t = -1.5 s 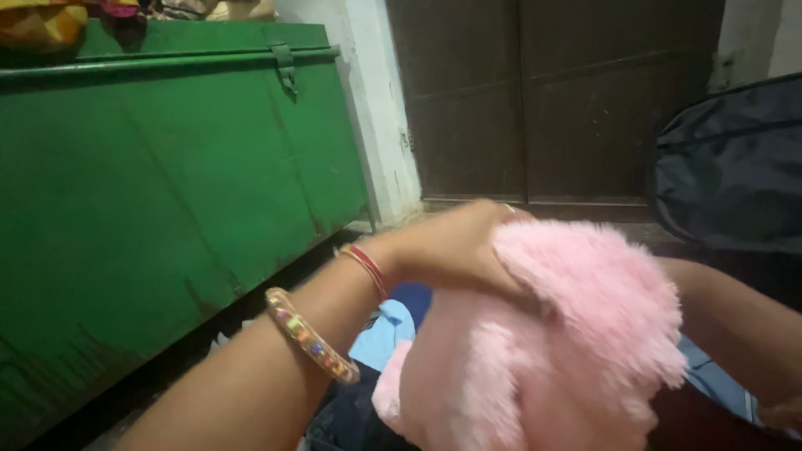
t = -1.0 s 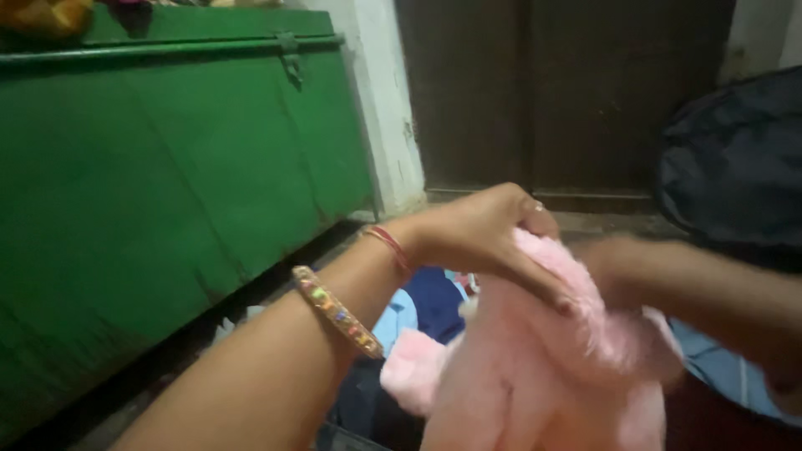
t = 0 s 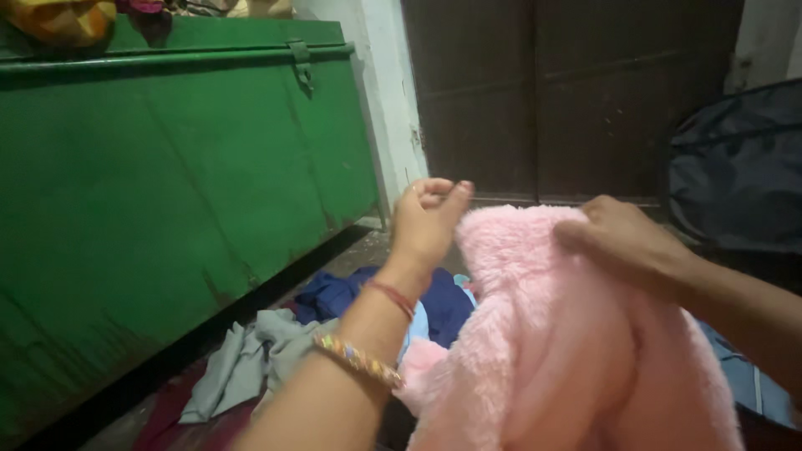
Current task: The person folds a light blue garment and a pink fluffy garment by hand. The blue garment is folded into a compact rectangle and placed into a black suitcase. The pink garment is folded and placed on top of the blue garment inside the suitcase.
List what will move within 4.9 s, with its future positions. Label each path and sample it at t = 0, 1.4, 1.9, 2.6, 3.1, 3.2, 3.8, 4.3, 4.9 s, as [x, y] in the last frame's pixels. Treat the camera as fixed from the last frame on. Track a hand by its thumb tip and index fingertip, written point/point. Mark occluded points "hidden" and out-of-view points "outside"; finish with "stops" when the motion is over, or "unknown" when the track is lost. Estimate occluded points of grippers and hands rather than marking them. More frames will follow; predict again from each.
pink fluffy long-sleeved top: [564, 351] [497, 215] [391, 184] [463, 299] [441, 335] [429, 340] [404, 339] [385, 310] [420, 313]
left hand: [480, 189]/[473, 192] [361, 174]/[358, 165] [191, 88]/[192, 86] [378, 242]/[380, 222] [415, 325]/[412, 302] [401, 335]/[379, 308] [359, 363]/[337, 357] [342, 331]/[335, 329] [365, 348]/[365, 343]
right hand: [564, 235]/[570, 249] [601, 54]/[592, 60] [520, 26]/[516, 50] [536, 226]/[532, 207] [443, 352]/[445, 316] [449, 346]/[449, 318] [351, 295]/[367, 279] [386, 273]/[396, 269] [423, 261]/[425, 252]

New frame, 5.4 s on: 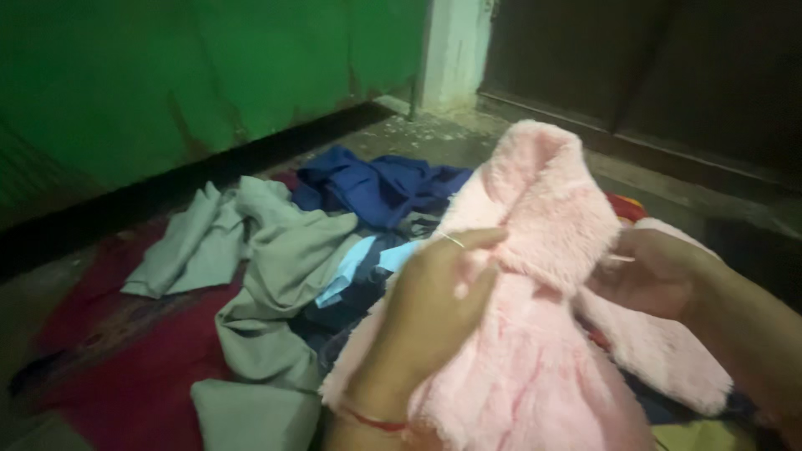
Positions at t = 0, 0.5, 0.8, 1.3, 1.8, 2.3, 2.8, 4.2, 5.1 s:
pink fluffy long-sleeved top: [526, 301] [519, 295] [523, 302] [500, 315] [502, 325] [515, 303] [505, 306] [486, 295] [502, 269]
left hand: [490, 273]/[495, 244] [450, 240]/[473, 234] [459, 263]/[446, 235] [434, 290]/[409, 280] [428, 301]/[388, 280] [502, 298]/[486, 263] [627, 367]/[634, 350] [586, 338]/[587, 317] [561, 315]/[591, 292]
right hand: [601, 230]/[583, 233] [563, 201]/[543, 228] [464, 296]/[493, 320] [457, 236]/[481, 187] [423, 257]/[437, 220] [583, 277]/[581, 257] [600, 365]/[611, 340] [633, 341]/[640, 327] [701, 176]/[691, 195]

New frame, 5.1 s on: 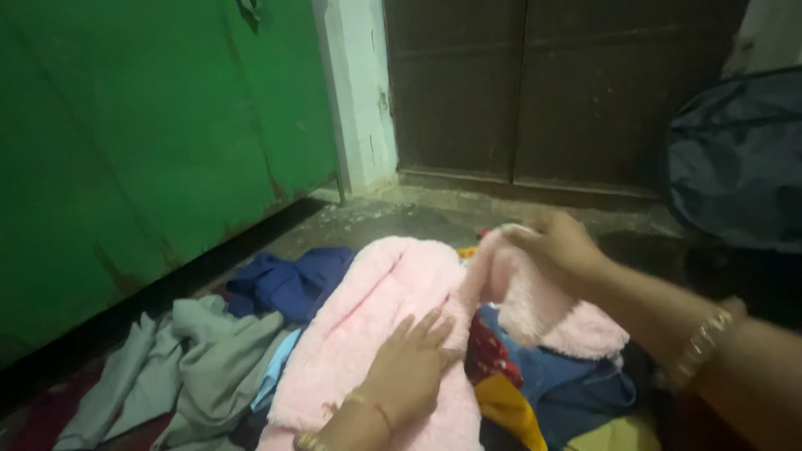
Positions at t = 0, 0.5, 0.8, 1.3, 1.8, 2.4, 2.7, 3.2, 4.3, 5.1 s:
pink fluffy long-sleeved top: [382, 345] [385, 364] [390, 381] [390, 381] [388, 381] [384, 381] [386, 391] [390, 386] [411, 363] [414, 363]
left hand: [438, 373]/[461, 345] [424, 375]/[422, 352] [353, 379]/[347, 348] [342, 404]/[282, 391] [325, 411]/[279, 399] [321, 418]/[266, 401] [316, 423]/[258, 379] [310, 430]/[345, 393] [329, 378]/[310, 384] [379, 384]/[386, 361]
right hand: [506, 234]/[513, 247] [465, 403]/[434, 385] [407, 401]/[398, 390] [405, 433]/[425, 416] outside/[403, 432] outside/[414, 426] outside/[406, 425] outside/[401, 410] [442, 370]/[435, 354] [445, 369]/[436, 364]

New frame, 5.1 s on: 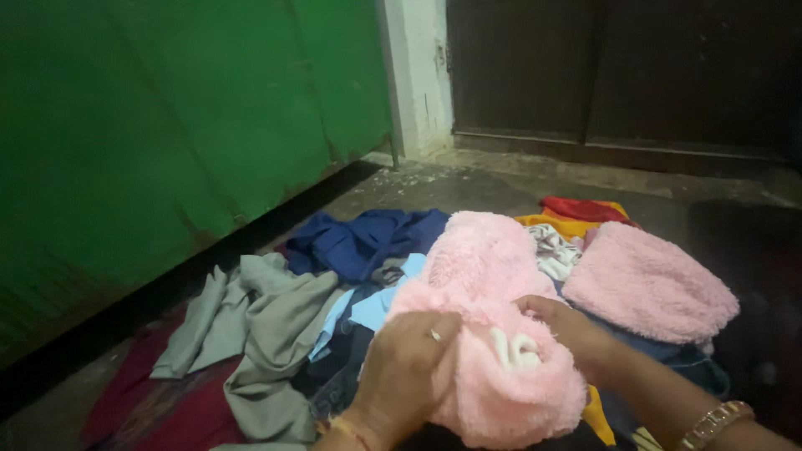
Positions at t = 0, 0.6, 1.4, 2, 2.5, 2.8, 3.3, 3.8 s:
pink fluffy long-sleeved top: [482, 326] [486, 321] [468, 325] [548, 317] [530, 329] [546, 322] [704, 307] outside
left hand: [450, 344]/[457, 321] [489, 339]/[472, 313] [396, 398]/[423, 306] [488, 261]/[456, 198] [469, 253]/[458, 265] [485, 250]/[496, 263] [739, 190]/[688, 234] outside
right hand: [512, 335]/[502, 328] [553, 290]/[547, 276] [538, 386]/[501, 314] [601, 290]/[586, 278] [581, 296]/[618, 276] [530, 390]/[568, 291] [747, 270]/[746, 247] outside

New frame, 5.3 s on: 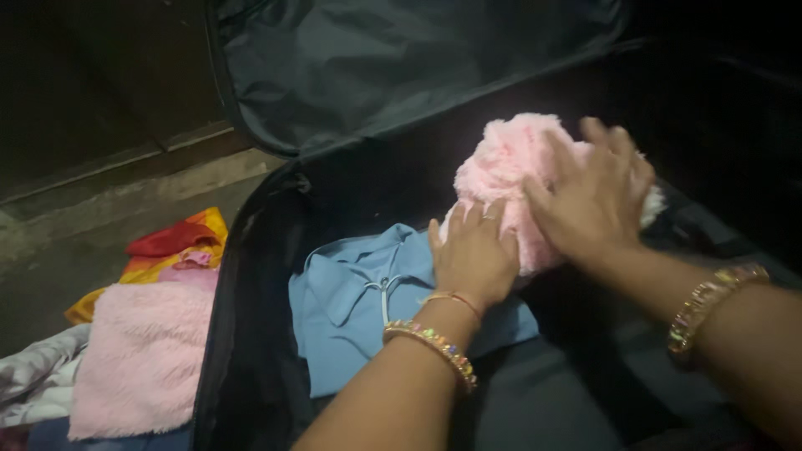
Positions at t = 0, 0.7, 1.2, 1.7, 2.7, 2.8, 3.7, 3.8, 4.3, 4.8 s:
pink fluffy long-sleeved top: [533, 194] [535, 211] [524, 209] [532, 217] [536, 207] [520, 203] stops
pink fluffy pants: [140, 360] [140, 360] [140, 360] [140, 360] [140, 360] [140, 360] [136, 357] [140, 358] [31, 416] outside
left hand: [510, 231]/[498, 199] [516, 254]/[492, 211] [530, 211]/[516, 172] [535, 205]/[501, 182] [380, 197]/[390, 225] [297, 193]/[325, 220] [213, 368]/[214, 352] [217, 367]/[220, 359] outside unknown
right hand: [528, 182]/[557, 127] [544, 252]/[504, 208] [520, 244]/[510, 190] [520, 241]/[509, 191] [422, 218]/[433, 176] [334, 220]/[352, 178] [72, 407]/[76, 361] [69, 415]/[82, 365] outside outside

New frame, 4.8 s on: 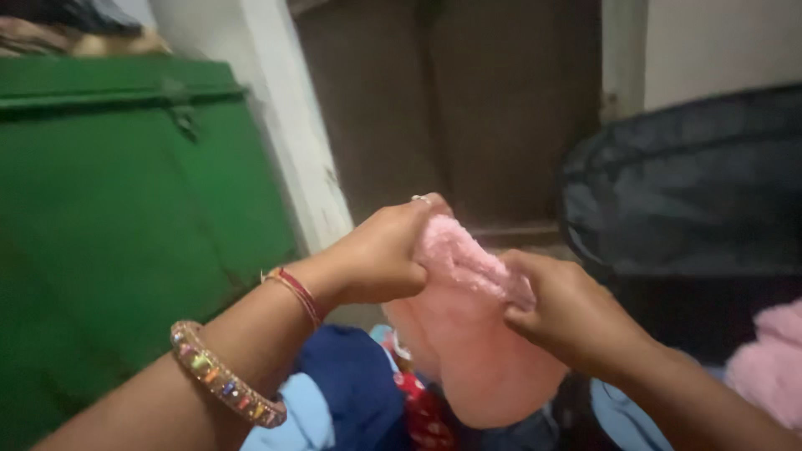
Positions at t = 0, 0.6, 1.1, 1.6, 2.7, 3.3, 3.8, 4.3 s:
pink fluffy pants: [482, 332] [345, 295] [338, 321] [379, 337] [375, 295] [360, 296] [377, 312] [394, 324]
left hand: [417, 261]/[449, 213] [182, 191]/[247, 191] [173, 290]/[235, 280] [262, 304]/[293, 292] [315, 196]/[340, 193] [288, 232]/[314, 149] [328, 261]/[338, 204] [356, 307]/[346, 237]
right hand: [505, 306]/[498, 264] [356, 139]/[372, 157] [386, 210]/[398, 201] [388, 263]/[404, 245] [349, 207]/[397, 127] [354, 209]/[351, 121] [315, 191]/[359, 144] [368, 172]/[411, 136]

